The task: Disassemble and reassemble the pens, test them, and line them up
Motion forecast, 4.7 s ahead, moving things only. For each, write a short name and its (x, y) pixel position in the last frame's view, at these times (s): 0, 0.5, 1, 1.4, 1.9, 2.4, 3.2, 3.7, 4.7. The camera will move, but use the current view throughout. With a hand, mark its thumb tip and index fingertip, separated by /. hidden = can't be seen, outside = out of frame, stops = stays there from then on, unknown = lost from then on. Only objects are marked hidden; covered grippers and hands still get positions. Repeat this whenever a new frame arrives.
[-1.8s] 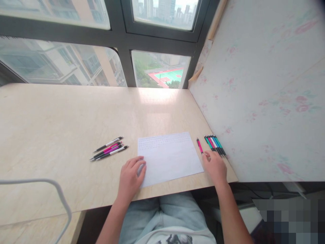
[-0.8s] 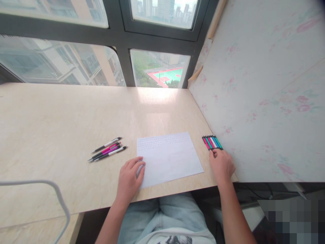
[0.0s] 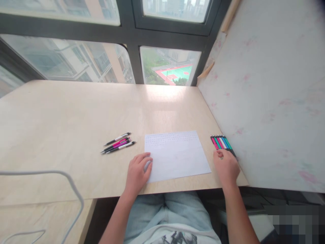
white pen body with black clicker: (121, 147) (121, 147) (126, 155) (128, 154) (142, 161) (149, 162) (150, 166) (149, 163) (149, 166)
black rubber pen grip: hidden hidden hidden hidden (150, 167) (165, 164) stops
left hand: (151, 164)/(153, 161) (127, 155)/(130, 147) (125, 154)/(129, 153) (127, 155)/(128, 155) (141, 156)/(143, 156) (152, 163)/(152, 158) (160, 164)/(162, 164) (158, 162)/(160, 163) (160, 165)/(163, 166)
right hand: (216, 152)/(217, 153) (186, 156)/(185, 157) (188, 154)/(186, 157) (188, 153)/(186, 156) (189, 153)/(187, 155) (171, 160)/(171, 172) (172, 160)/(172, 171) (170, 163)/(169, 165) (171, 163)/(170, 166)

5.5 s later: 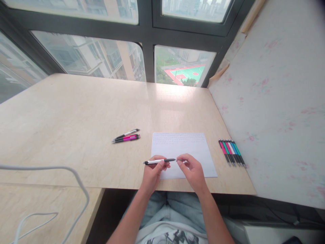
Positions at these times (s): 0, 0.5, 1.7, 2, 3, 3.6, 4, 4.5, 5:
small metallic pen tip cone: (177, 160) (181, 157) (175, 147) stops
black rubber pen grip: (170, 160) (169, 160) (168, 158) (168, 158) (189, 160) (175, 151) stops
right hand: (179, 162)/(177, 161) (183, 159)/(181, 157) (177, 149)/(174, 149) (176, 150)/(173, 146) (189, 162)/(185, 161) (180, 151)/(175, 155) (177, 162)/(176, 170) (178, 162)/(176, 167) (176, 162)/(175, 158)

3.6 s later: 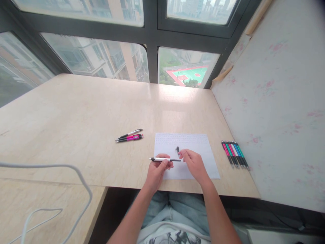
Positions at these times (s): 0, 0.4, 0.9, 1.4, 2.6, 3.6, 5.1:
black front barrel tube: (176, 160) (178, 164) (177, 162) (177, 159) (177, 160) (185, 162) (181, 151)
thin ink refill: hidden hidden hidden hidden hidden (172, 158) (178, 164)
left hand: (168, 159)/(169, 158) (169, 161)/(172, 162) (167, 160)/(170, 160) (167, 160)/(169, 158) (166, 159)/(168, 158) (161, 157)/(163, 156) (168, 160)/(168, 158)
right hand: (183, 151)/(178, 156) (180, 163)/(179, 171) (181, 162)/(178, 167) (179, 163)/(178, 158) (179, 161)/(178, 163) (189, 164)/(186, 163) (183, 167)/(181, 168)

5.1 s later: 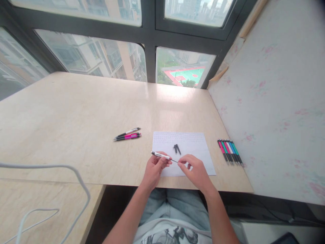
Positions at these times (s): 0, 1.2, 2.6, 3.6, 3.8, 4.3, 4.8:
white pen body with black clicker: (161, 156) (159, 154) (165, 154) (162, 155) (163, 156) (173, 153) (186, 150)
thin ink refill: (175, 161) (182, 165) (181, 150) stops
left hand: (166, 157)/(166, 156) (163, 155)/(164, 154) (169, 158)/(168, 156) (166, 158)/(166, 156) (167, 158)/(167, 157) (172, 160)/(171, 161) (170, 159)/(171, 159)
right hand: (180, 164)/(178, 165) (185, 167)/(184, 170) (174, 156)/(170, 158) (185, 150)/(181, 149) (187, 152)/(184, 148) (181, 160)/(179, 158) (191, 157)/(190, 156)

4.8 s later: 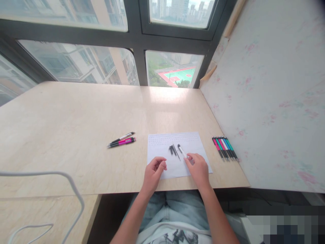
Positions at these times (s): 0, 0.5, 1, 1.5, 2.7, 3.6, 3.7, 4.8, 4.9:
white pen body with black clicker: (182, 151) (182, 151) (182, 151) (182, 151) (182, 151) (166, 159) (165, 159) (160, 157) (160, 157)
left hand: (165, 162)/(166, 161) (171, 176)/(172, 184) (173, 175)/(171, 183) (172, 175)/(171, 183) (171, 173)/(172, 181) (166, 162)/(168, 161) (167, 162)/(168, 162) (162, 157)/(164, 157) (162, 157)/(163, 158)
right hand: (187, 158)/(186, 156) (177, 169)/(181, 182) (175, 170)/(180, 182) (175, 170)/(179, 183) (180, 165)/(181, 177) (173, 165)/(171, 164) (170, 167)/(169, 166) (179, 151)/(177, 150) (179, 151)/(177, 151)

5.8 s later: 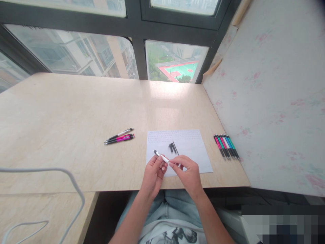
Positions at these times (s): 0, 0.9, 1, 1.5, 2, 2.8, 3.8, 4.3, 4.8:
white pen body with black clicker: (161, 157) (156, 154) (155, 154) (155, 154) (151, 153) (156, 156) (158, 158) (160, 158) (162, 158)
thin ink refill: (176, 149) (177, 150) (177, 150) (182, 152) (173, 160) (172, 161) (173, 162) (174, 164) (174, 162)
left hand: (163, 157)/(164, 157) (156, 154)/(157, 154) (156, 155)/(157, 154) (156, 155)/(158, 154) (152, 154)/(153, 152) (158, 157)/(158, 155) (161, 159)/(161, 158) (163, 159)/(163, 158) (164, 159)/(165, 158)
right hand: (171, 162)/(168, 164) (181, 157)/(180, 158) (181, 157)/(181, 159) (186, 157)/(184, 159) (182, 164)/(179, 164) (181, 165)/(177, 165) (178, 165)/(175, 168) (176, 164)/(178, 174) (176, 163)/(175, 166)

